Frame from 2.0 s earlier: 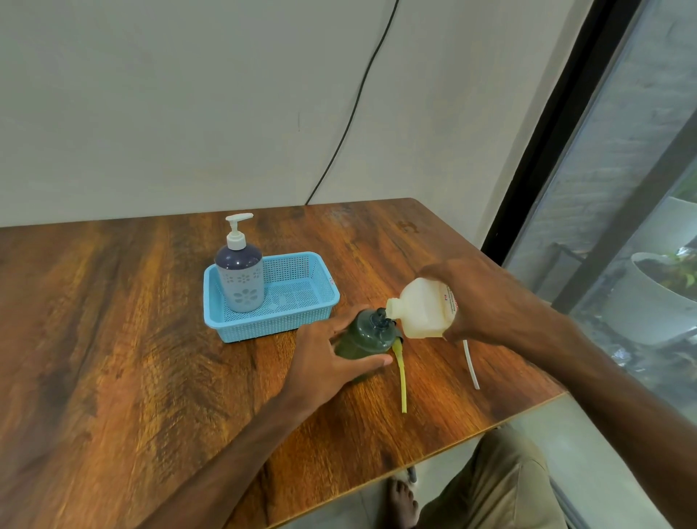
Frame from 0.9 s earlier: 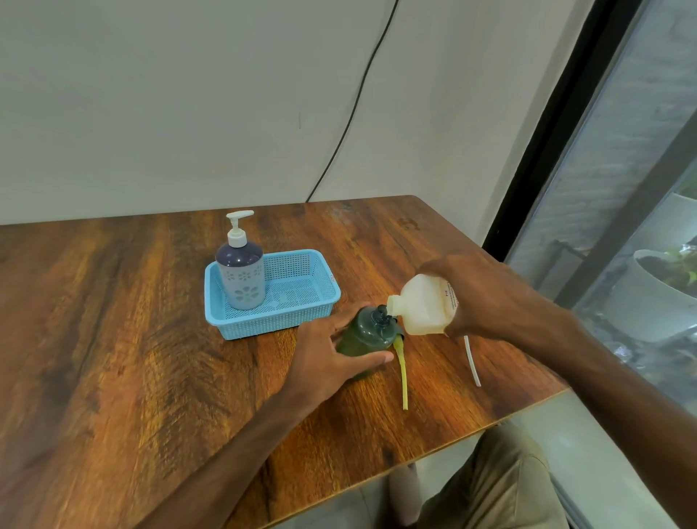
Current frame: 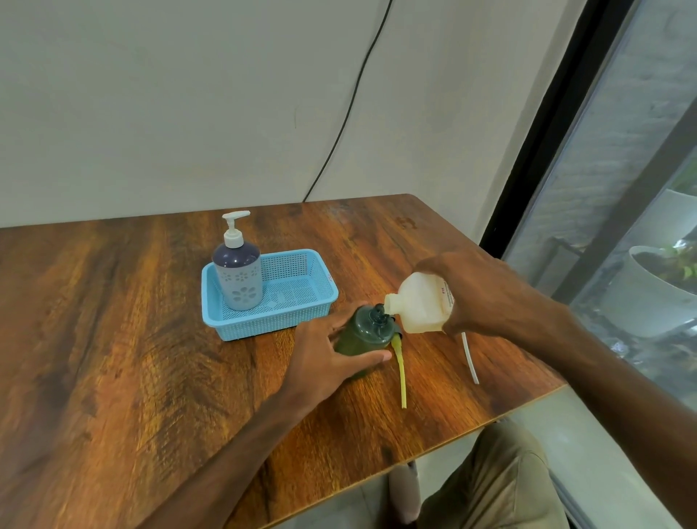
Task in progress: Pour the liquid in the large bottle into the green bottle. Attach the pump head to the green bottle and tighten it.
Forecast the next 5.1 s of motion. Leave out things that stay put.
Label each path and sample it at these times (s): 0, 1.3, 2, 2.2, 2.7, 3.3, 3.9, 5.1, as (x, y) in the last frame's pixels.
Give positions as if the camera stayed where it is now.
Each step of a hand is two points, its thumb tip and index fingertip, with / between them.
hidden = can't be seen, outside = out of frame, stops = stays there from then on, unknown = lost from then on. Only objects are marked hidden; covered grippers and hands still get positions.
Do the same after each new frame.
large translucent bottle: (423, 302) (452, 326) (461, 322) stops
green bottle: (364, 333) (357, 338) (343, 336) (342, 336) (341, 335) (343, 336) (339, 336) (350, 336)
green pump head with yellow tube: (396, 338) (396, 338) (379, 330) (375, 327) (386, 283) (370, 232) (353, 299) (352, 295)
left hand: (389, 353)/(367, 299) (381, 357)/(354, 305) (371, 352)/(343, 305) (372, 350)/(346, 307) (371, 349)/(340, 300) (375, 346)/(343, 304) (368, 345)/(348, 303) (369, 308)/(341, 272)
right hand: (433, 326)/(412, 264) (431, 334)/(474, 297) (366, 346)/(373, 327) (370, 343)/(373, 331) (377, 296)/(388, 260) (362, 249)/(368, 215) (339, 318)/(344, 284) (332, 345)/(341, 300)

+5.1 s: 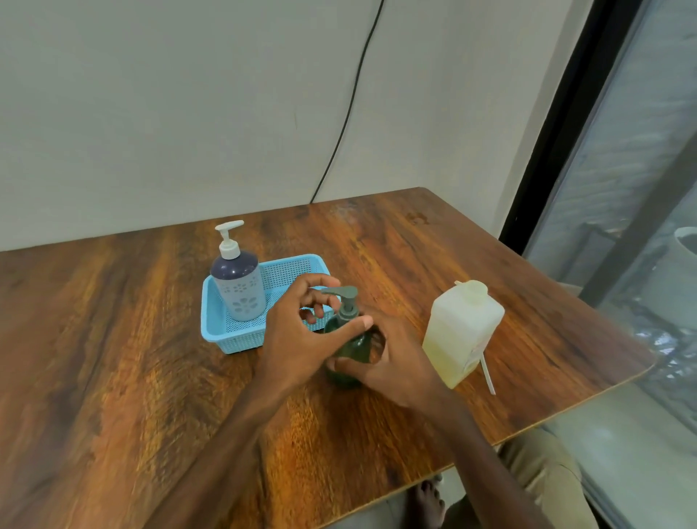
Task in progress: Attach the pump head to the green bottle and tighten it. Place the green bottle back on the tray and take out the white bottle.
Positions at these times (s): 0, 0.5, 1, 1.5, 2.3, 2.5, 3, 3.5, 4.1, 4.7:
green bottle: (348, 349) (349, 349) (348, 347) (349, 348) (350, 349) (351, 346) (354, 348) (348, 352) (297, 250) (296, 271)
green pump head with yellow tube: (347, 305) (348, 308) (347, 309) (347, 309) (348, 306) (352, 304) (350, 299) (348, 310) (293, 201) (293, 235)
left hand: (367, 319)/(335, 281) (352, 328)/(343, 290) (356, 329)/(341, 289) (360, 319)/(353, 299) (362, 317)/(354, 305) (361, 313)/(359, 305) (355, 299)/(358, 285) (332, 301)/(333, 279) (262, 284)/(222, 249) (260, 279)/(226, 251)
right hand: (329, 359)/(339, 310) (328, 360)/(338, 309) (329, 359)/(341, 307) (331, 361)/(348, 300) (328, 359)/(342, 302) (330, 357)/(344, 300) (328, 361)/(341, 303) (327, 362)/(346, 306) (278, 252)/(301, 218) (277, 279)/(296, 248)

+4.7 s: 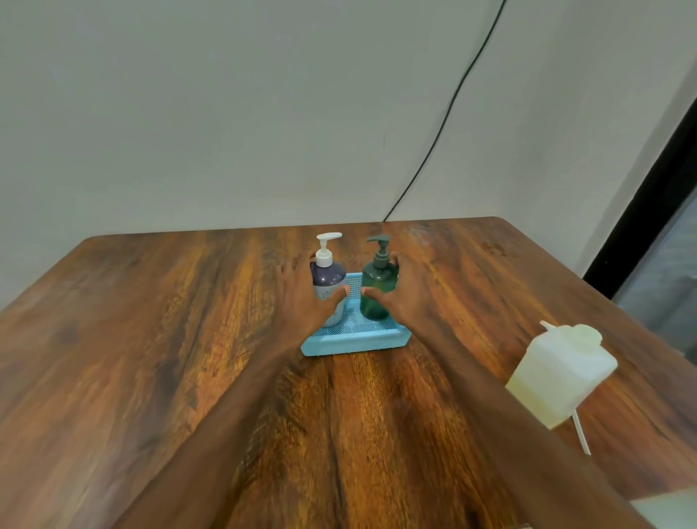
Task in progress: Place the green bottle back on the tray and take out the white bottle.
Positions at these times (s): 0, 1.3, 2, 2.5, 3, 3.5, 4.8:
green bottle: (379, 287) (414, 304) stops
white bottle with purple top: (329, 289) (435, 393) (443, 394) (448, 391) (441, 393) stops
white pump head: (323, 252) (439, 345) (444, 345) stops
left hand: (345, 290)/(316, 259) (444, 363)/(442, 338) (461, 351)/(432, 345) (448, 349)/(457, 333) (466, 354)/(432, 344) (448, 350)/(450, 330) (462, 358)/(429, 346)
right hand: (360, 292)/(380, 264) (420, 415)/(436, 346) (414, 405)/(435, 344) (416, 401)/(439, 330) (414, 406)/(438, 345) (416, 403)/(439, 343) (413, 404)/(434, 341)

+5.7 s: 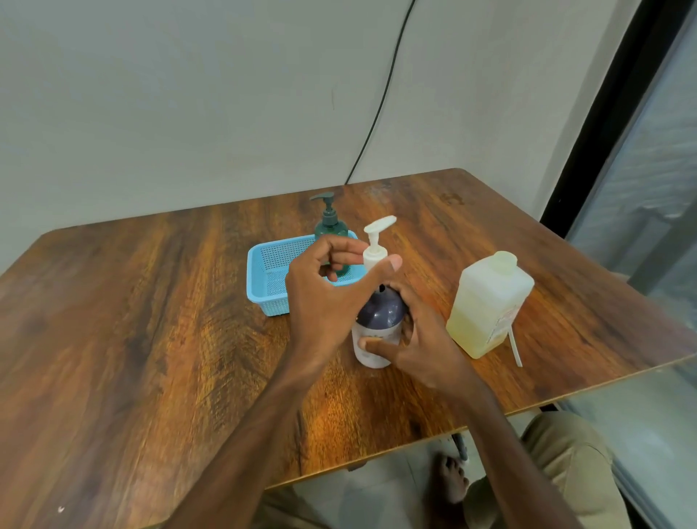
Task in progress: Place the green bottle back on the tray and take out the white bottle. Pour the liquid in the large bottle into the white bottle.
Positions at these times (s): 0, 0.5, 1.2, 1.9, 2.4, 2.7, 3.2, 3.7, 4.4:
large translucent bottle: (488, 303) (488, 303) (488, 303) (488, 303) (488, 303) (488, 303) (486, 302) (465, 292) (472, 289)
white bottle with purple top: (379, 327) (376, 328) (380, 337) (375, 325) (371, 323) (383, 324) (390, 323) (391, 316) (393, 315)
white pump head: (375, 248) (407, 142) (419, 237) (386, 284) (418, 315) stops
left hand: (393, 256)/(364, 245) (412, 158)/(381, 153) (433, 241)/(414, 237) (405, 344)/(380, 284) (399, 340)/(371, 280) (413, 344)/(380, 282) (416, 343)/(382, 284) (418, 336)/(388, 277) (422, 335)/(398, 275)
right hand: (361, 343)/(377, 283) (360, 351)/(385, 269) (420, 262)/(426, 240) (403, 308)/(406, 302) (426, 323)/(425, 305) (479, 324)/(497, 316) (453, 318)/(510, 296) (451, 327)/(486, 266) (466, 328)/(489, 266)

